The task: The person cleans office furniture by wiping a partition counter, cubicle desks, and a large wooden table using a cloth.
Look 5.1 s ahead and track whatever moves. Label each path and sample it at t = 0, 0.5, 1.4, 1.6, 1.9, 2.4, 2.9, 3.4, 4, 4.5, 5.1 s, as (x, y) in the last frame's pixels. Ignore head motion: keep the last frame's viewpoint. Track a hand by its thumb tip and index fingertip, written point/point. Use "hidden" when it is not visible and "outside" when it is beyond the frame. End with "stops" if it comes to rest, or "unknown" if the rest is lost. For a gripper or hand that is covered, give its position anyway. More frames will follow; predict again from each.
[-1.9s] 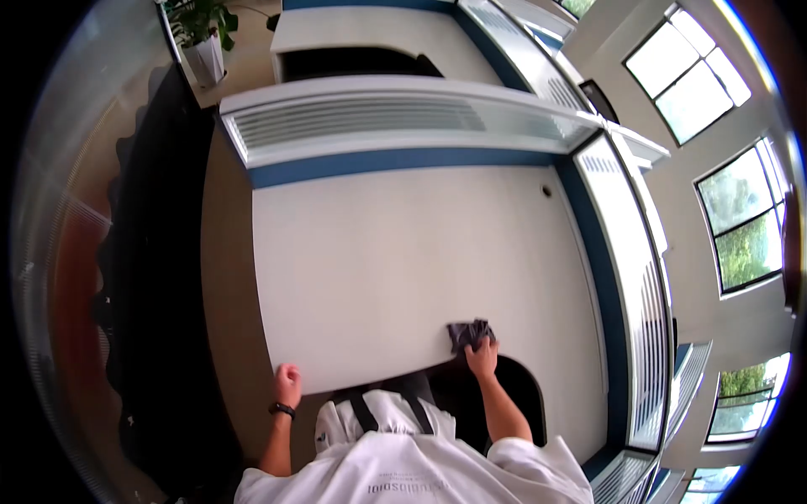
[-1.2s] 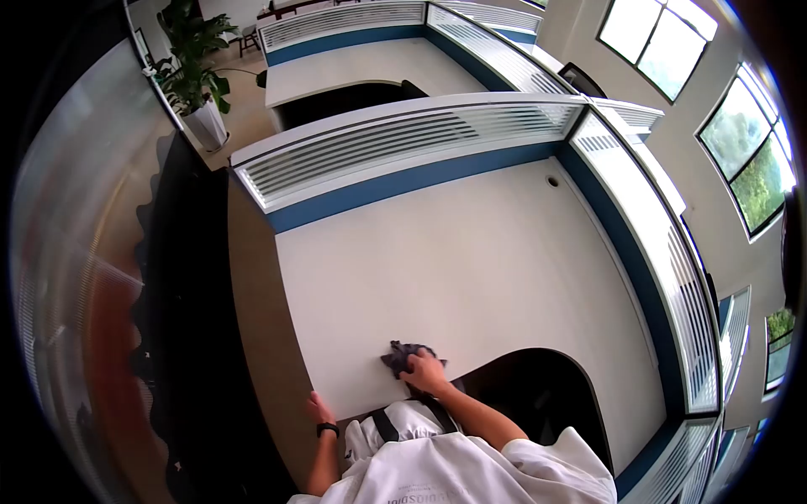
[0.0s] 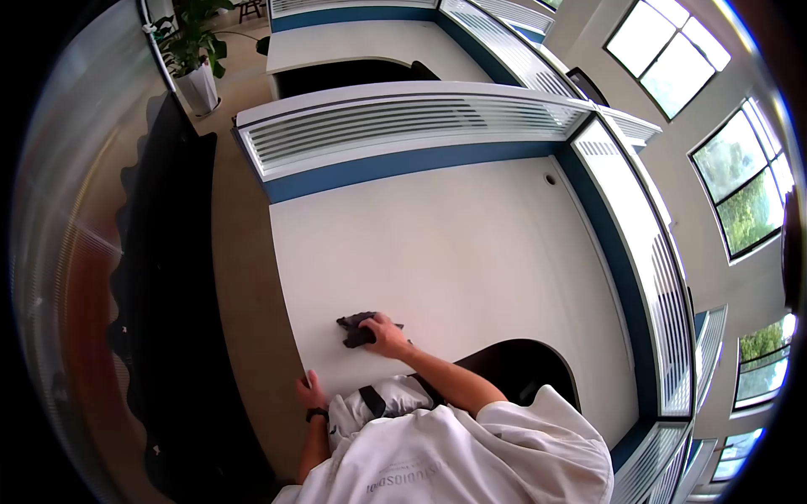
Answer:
dark grey cleaning cloth: (362, 329) (496, 324) (394, 324) (382, 325) (451, 321) (423, 314) (491, 301) (398, 272) (560, 276) (349, 249) (549, 227)
left hand: (310, 370)/(307, 378) (309, 370)/(305, 373) (315, 360)/(299, 354) (315, 347)/(298, 340) (292, 356)/(296, 359) (296, 357)/(301, 364) (288, 365)/(293, 368) (284, 374)/(290, 380) (290, 378)/(285, 388) (270, 388)/(281, 390) (314, 319)/(317, 326)
right hand: (369, 345)/(365, 323) (501, 319)/(513, 313) (385, 338)/(393, 310) (374, 343)/(376, 318) (452, 328)/(458, 313) (413, 331)/(417, 314) (490, 306)/(498, 296) (396, 289)/(394, 271) (553, 277)/(562, 269) (358, 262)/(346, 250) (537, 235)/(545, 225)

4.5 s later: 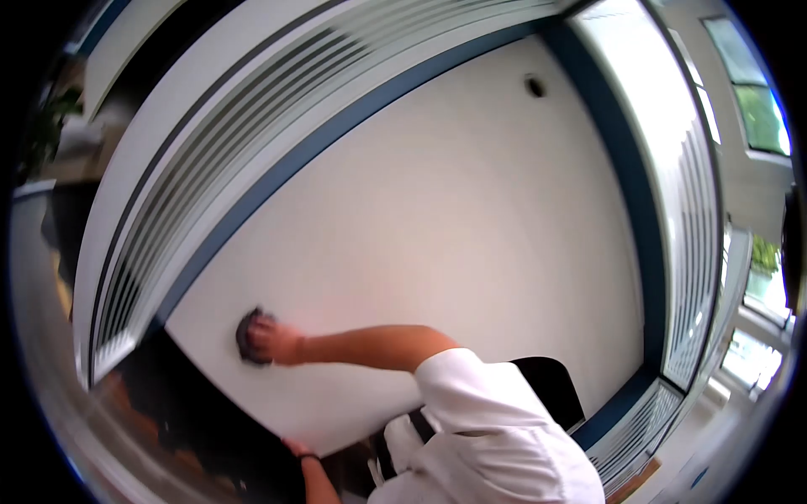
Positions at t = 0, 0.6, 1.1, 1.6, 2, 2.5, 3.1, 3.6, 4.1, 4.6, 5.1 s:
dark grey cleaning cloth: (256, 336) (538, 178) (389, 328) (368, 373) (361, 244) (524, 91) (563, 281) (447, 332) (583, 353) (611, 372) (619, 335)
left hand: (280, 434)/(289, 422) (276, 373)/(285, 366) (276, 381)/(284, 372) (276, 408)/(282, 403) (300, 424)/(301, 422) (365, 409)/(362, 410) (369, 391)/(368, 386) (380, 394)/(379, 387) (476, 343)/(472, 337) (416, 357)/(410, 353) (425, 374)/(420, 369)
right hand: (272, 347)/(254, 340) (518, 195)/(532, 174) (388, 355)/(378, 337) (378, 391)/(362, 382) (368, 256)/(354, 231) (521, 101)/(530, 78) (550, 290)/(572, 276) (433, 348)/(443, 328) (572, 362)/(588, 356) (613, 369)/(615, 374) (615, 334)/(626, 330)

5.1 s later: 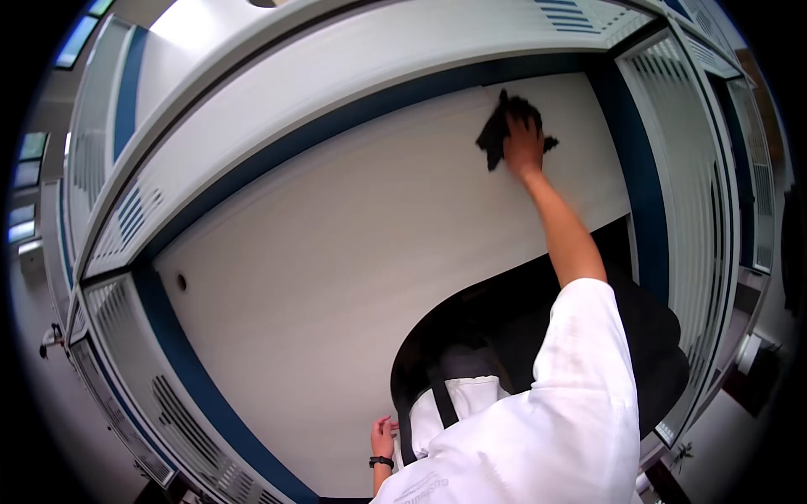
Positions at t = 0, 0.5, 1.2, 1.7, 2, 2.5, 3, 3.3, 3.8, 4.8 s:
dark grey cleaning cloth: (512, 130) (396, 289) (240, 340) (268, 414) (358, 442) (395, 448) (394, 457) (396, 457) (423, 499) outside
left hand: (386, 421)/(388, 417) (390, 445)/(390, 439) (432, 459)/(433, 455) (470, 452)/(472, 449) (473, 436)/(472, 433) (526, 395)/(527, 389) (537, 418)/(536, 415) (508, 466)/(507, 461) (427, 492)/(415, 490) outside
right hand: (505, 139)/(507, 113) (392, 309)/(395, 273) (254, 360)/(237, 345) (287, 426)/(273, 424) (381, 445)/(365, 451) (413, 441)/(399, 451) (405, 455)/(396, 461) (397, 462)/(392, 460) outside (286, 496)/(292, 501)

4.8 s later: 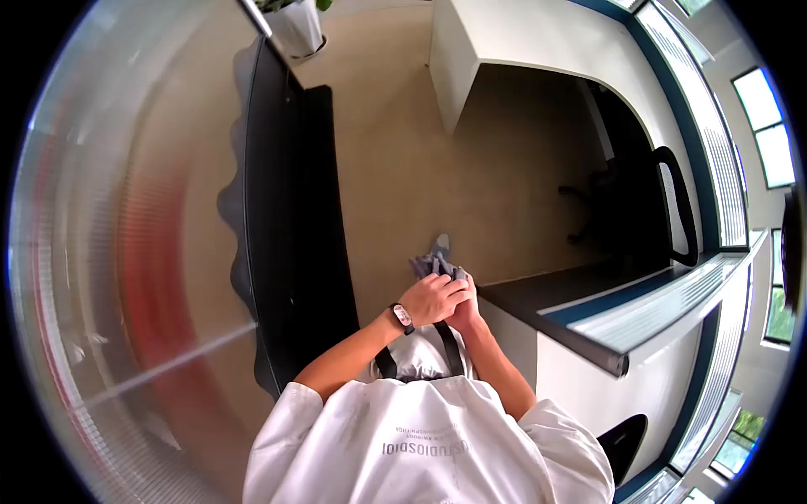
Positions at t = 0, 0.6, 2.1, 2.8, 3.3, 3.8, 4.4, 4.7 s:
dark grey cleaning cloth: (436, 268) (533, 181) (555, 57) (479, 40) (471, 39) (478, 39) (465, 145) (530, 142)
left hand: (453, 298)/(465, 291) (546, 59)/(556, 51) outside outside (470, 154)/(439, 151) (461, 159)/(437, 162) (440, 163)/(427, 166) (445, 172)/(429, 166)
right hand: (467, 267)/(444, 269) (545, 176)/(537, 173) (546, 70)/(545, 56) (491, 56)/(478, 49) (467, 52)/(461, 41) (469, 54)/(465, 41) (487, 170)/(469, 164) (542, 171)/(531, 154)

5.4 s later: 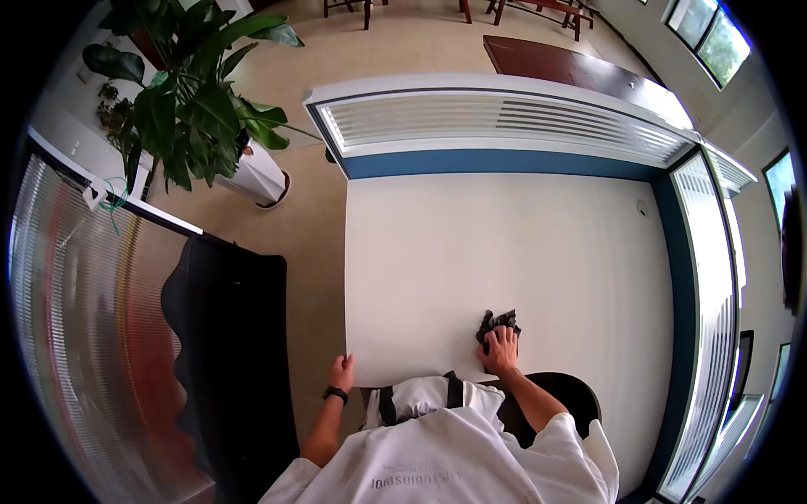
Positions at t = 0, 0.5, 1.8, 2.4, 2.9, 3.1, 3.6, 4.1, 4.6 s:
dark grey cleaning cloth: (498, 331) (471, 251) (453, 265) (457, 349) (477, 307) (494, 248) (504, 191) (382, 354) (410, 348)
left hand: (352, 355)/(347, 362) (338, 296)/(335, 300) (346, 281)/(353, 297) (341, 278)/(348, 291) (337, 290)/(338, 294) (334, 295)/(334, 299) (328, 291)/(330, 301) (333, 293)/(333, 298) (424, 366)/(411, 345)
right hand: (479, 349)/(487, 337) (449, 256)/(460, 248) (441, 275)/(446, 271) (436, 357)/(443, 356) (458, 312)/(467, 309) (479, 254)/(488, 250) (495, 189)/(501, 187) (392, 378)/(385, 369) (460, 347)/(452, 340)

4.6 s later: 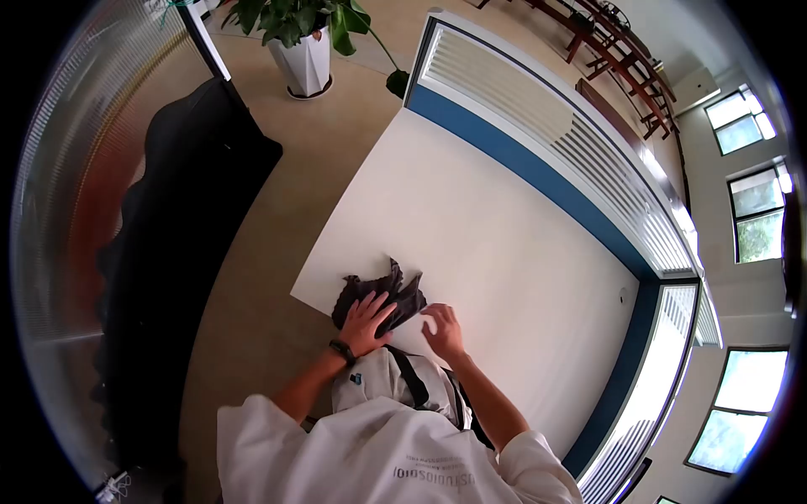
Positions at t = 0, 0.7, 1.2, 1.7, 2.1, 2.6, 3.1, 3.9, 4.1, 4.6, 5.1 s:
dark grey cleaning cloth: (381, 300) (373, 226) (504, 346) (497, 337) (493, 344) (481, 352) (498, 343) (562, 254) (544, 256) (477, 361) (473, 363)
left hand: (384, 325)/(383, 297) (364, 223)/(356, 200) (529, 353)/(541, 349) outside outside outside (499, 336)/(504, 333) (547, 230)/(546, 222) (529, 254)/(532, 247) (462, 358)/(464, 353) (461, 362)/(462, 360)
right hand: (428, 324)/(425, 313) (467, 442)/(466, 439) (491, 371)/(515, 362) (473, 354)/(500, 338) (467, 365)/(491, 349) (461, 375)/(477, 364) (481, 337)/(491, 334) (556, 229)/(557, 231) (539, 256)/(543, 252) (465, 364)/(474, 362) (463, 368)/(471, 366)

